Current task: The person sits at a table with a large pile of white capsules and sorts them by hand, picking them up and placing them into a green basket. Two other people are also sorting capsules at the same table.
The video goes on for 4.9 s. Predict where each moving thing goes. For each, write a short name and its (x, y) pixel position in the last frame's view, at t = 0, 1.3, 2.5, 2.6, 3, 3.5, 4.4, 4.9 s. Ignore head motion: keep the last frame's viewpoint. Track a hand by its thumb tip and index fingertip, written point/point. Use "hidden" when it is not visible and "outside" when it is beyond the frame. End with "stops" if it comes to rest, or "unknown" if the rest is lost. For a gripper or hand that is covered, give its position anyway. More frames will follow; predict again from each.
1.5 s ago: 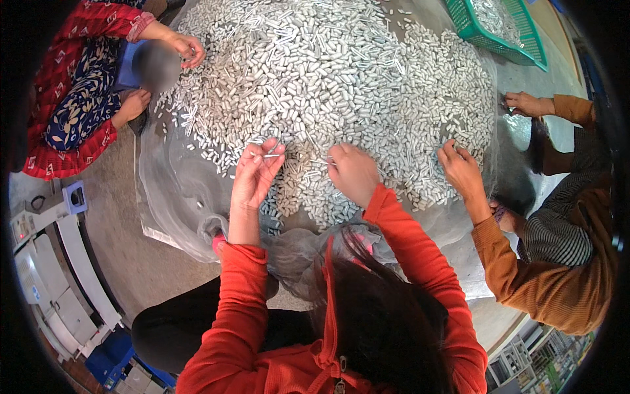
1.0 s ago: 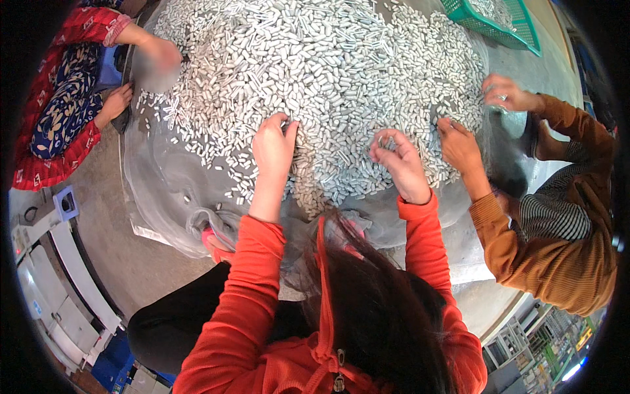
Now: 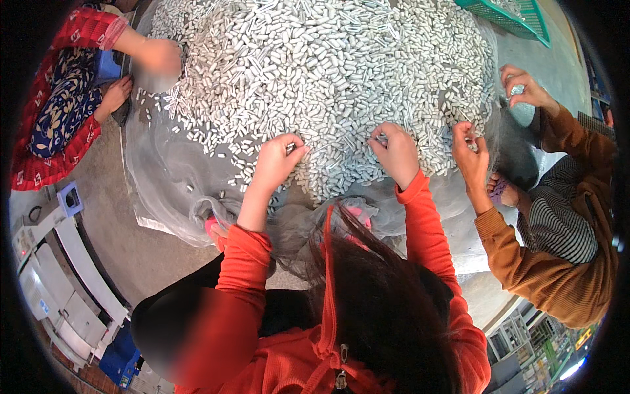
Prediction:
bunch of thin white capsules: (291, 148) (269, 139) (262, 158) (257, 153) (274, 148) (251, 157) (230, 156) (226, 150)
bunch of thin white capsules: (382, 140) (349, 133) (358, 161) (357, 159) (351, 154) (310, 123) hidden hidden
left hand: (306, 148)/(299, 146) (264, 140)/(265, 146) (271, 159)/(273, 151) (260, 150)/(263, 146) (288, 145)/(275, 145) (256, 147)/(257, 151) (213, 132)/(228, 142) (215, 129)/(226, 129)
right hand: (373, 141)/(379, 133) (350, 133)/(340, 124) (347, 170)/(341, 156) (346, 170)/(340, 162) (338, 157)/(339, 153) (297, 129)/(290, 128) (276, 140)/(281, 139) (292, 146)/(294, 146)

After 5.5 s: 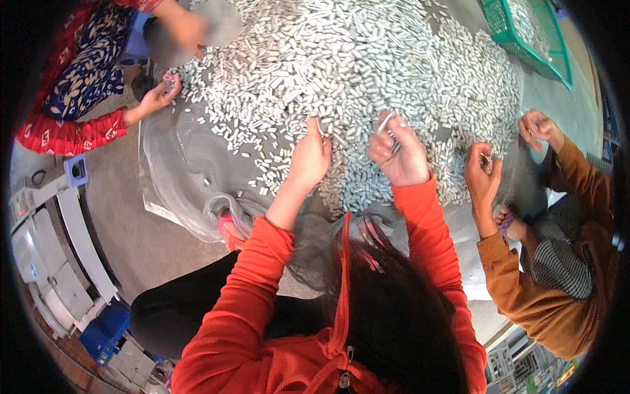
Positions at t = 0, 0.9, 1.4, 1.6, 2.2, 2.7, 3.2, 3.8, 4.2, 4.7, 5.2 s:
bunch of thin white capsules: (321, 130) (277, 149) (300, 138) (293, 145) (312, 154) (303, 134) (300, 134) (410, 151) (505, 68) hidden hidden
bunch of thin white capsules: (389, 130) (366, 141) (356, 147) (351, 152) (361, 123) (354, 146) (351, 158) hidden hidden hidden hidden
left hand: (326, 140)/(315, 124) (270, 131)/(278, 130) (307, 137)/(302, 131) (302, 144)/(300, 145) (327, 158)/(315, 157) (311, 140)/(302, 134) (314, 137)/(307, 134) (416, 160)/(417, 140) (393, 140)/(402, 115) (262, 136)/(263, 130) (235, 90)/(225, 84)
right hand: (392, 123)/(384, 124) (349, 146)/(353, 142) (349, 151)/(354, 141) (343, 156)/(353, 149) (351, 132)/(356, 129) (346, 152)/(347, 144) (345, 154)/(344, 156) (405, 120)/(390, 119) (527, 72)/(513, 53) (470, 62)/(464, 54) (436, 111)/(434, 106)

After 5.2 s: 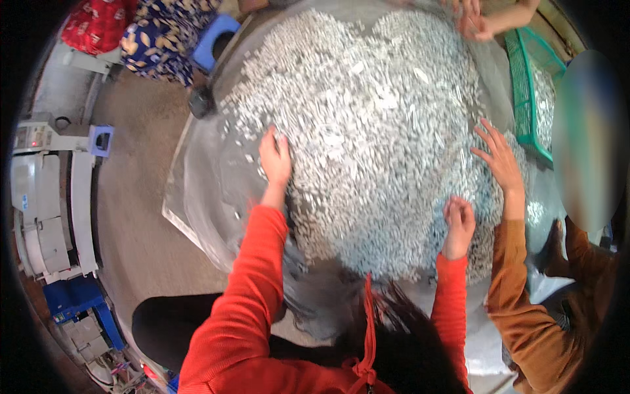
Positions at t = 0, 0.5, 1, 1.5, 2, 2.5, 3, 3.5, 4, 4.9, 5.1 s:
bunch of thin white capsules: hidden hidden hidden hidden hidden (376, 196) (301, 131) (332, 164) (352, 187) (385, 180) (389, 179)
bunch of thin white capsules: hidden hidden hidden hidden hidden (399, 196) (391, 152) (397, 191) (400, 219) (417, 223) (427, 231)
left hand: (283, 140)/(274, 131) (284, 144)/(277, 132) (313, 173)/(311, 162) (351, 190)/(349, 174) (351, 192)/(354, 184) (380, 199)/(383, 192) (301, 140)/(299, 135) (351, 206)/(357, 202) (356, 195)/(359, 187) (396, 192)/(394, 183) (391, 187)/(391, 183)
right hand: (452, 205)/(452, 200) (449, 205)/(449, 201) (431, 202)/(430, 198) (438, 204)/(437, 198) (441, 210)/(443, 203) (400, 199)/(404, 192) (393, 158)/(394, 150) outside (385, 207)/(401, 212) (408, 213)/(414, 220) (415, 220)/(419, 221)

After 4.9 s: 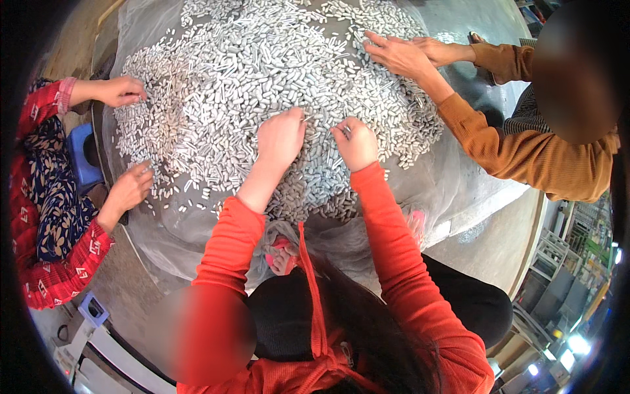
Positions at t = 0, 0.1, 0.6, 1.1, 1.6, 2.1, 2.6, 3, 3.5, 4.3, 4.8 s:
bunch of thin white capsules: (286, 125) (288, 120) (284, 131) (279, 143) (258, 153) (273, 156) (290, 160) (310, 168) (323, 179) (247, 182) (252, 174)
bunch of thin white capsules: (346, 131) (359, 130) (350, 131) (336, 110) (354, 114) (358, 140) (374, 145) (370, 147) (369, 158) (319, 164) (338, 164)
left hand: (305, 124)/(297, 119) (296, 125)/(293, 122) (313, 139)/(305, 134) (292, 143)/(289, 132) (271, 149)/(272, 151) (323, 165)/(329, 158) (296, 154)/(302, 152) (320, 169)/(318, 167) (327, 181)/(329, 173) (251, 172)/(257, 173) (258, 172)/(254, 165)
right hand: (331, 129)/(342, 131) (341, 130)/(346, 127) (336, 126)/(341, 128) (327, 112)/(335, 115) (346, 112)/(350, 110) (353, 140)/(353, 132) (367, 139)/(369, 137) (360, 146)/(363, 142) (373, 141)/(370, 140) (304, 162)/(305, 158) (329, 166)/(336, 157)

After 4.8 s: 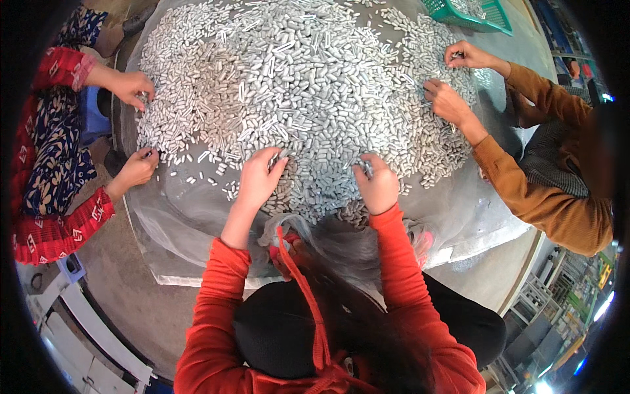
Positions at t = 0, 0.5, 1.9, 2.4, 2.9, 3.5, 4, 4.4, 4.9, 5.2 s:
bunch of thin white capsules: (276, 159) (251, 165) (275, 150) (234, 166) (232, 173) (229, 181) (256, 178) (261, 176) hidden hidden
bunch of thin white capsules: (365, 167) (356, 165) (311, 136) (320, 140) (336, 147) (317, 161) (304, 170) (321, 165) (341, 139) outside
left hand: (282, 158)/(279, 150) (252, 159)/(256, 154) (281, 153)/(272, 149) (234, 160)/(235, 162) (271, 149)/(265, 132) (221, 176)/(234, 169) (262, 178)/(257, 174) (260, 172)/(264, 167) (299, 186)/(302, 171) (263, 180)/(265, 169)
right hand: (356, 168)/(365, 160) (347, 165)/(355, 160) (311, 139)/(316, 133) (319, 143)/(322, 140) (333, 138)/(332, 136) (309, 179)/(310, 175) (311, 170)/(310, 168) (316, 157)/(308, 148) (360, 118)/(347, 113) (515, 12)/(486, 8)

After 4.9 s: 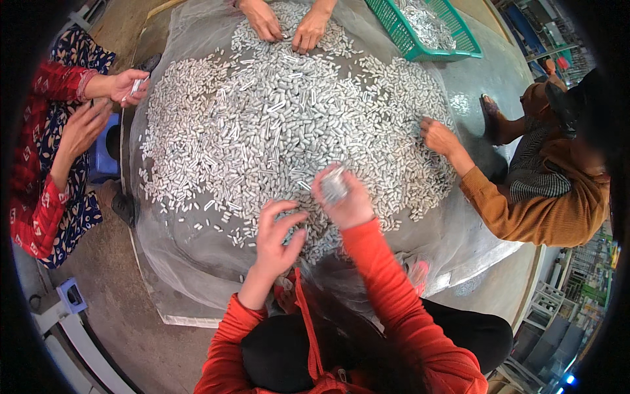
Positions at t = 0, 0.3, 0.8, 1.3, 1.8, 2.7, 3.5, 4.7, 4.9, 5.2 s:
bunch of thin white capsules: (334, 185) (455, 17) hidden hidden hidden hidden hidden hidden hidden hidden
bunch of thin white capsules: hidden hidden hidden hidden hidden hidden (279, 219) (266, 212) (264, 211) (271, 208)
left hand: (299, 229)/(301, 215) (267, 225)/(269, 215) (239, 226)/(213, 195) (264, 227)/(241, 192) (305, 225)/(277, 192) (279, 202)/(278, 186) (279, 211)/(279, 205) (283, 219)/(284, 214) (272, 214)/(269, 210) (276, 210)/(272, 206)
right hand: (349, 166)/(337, 161) (477, 38)/(453, 41) (355, 201)/(361, 172) (351, 220)/(367, 175) (346, 218)/(362, 177) (370, 193)/(370, 176) (339, 203)/(339, 197) (321, 199)/(325, 192) stops

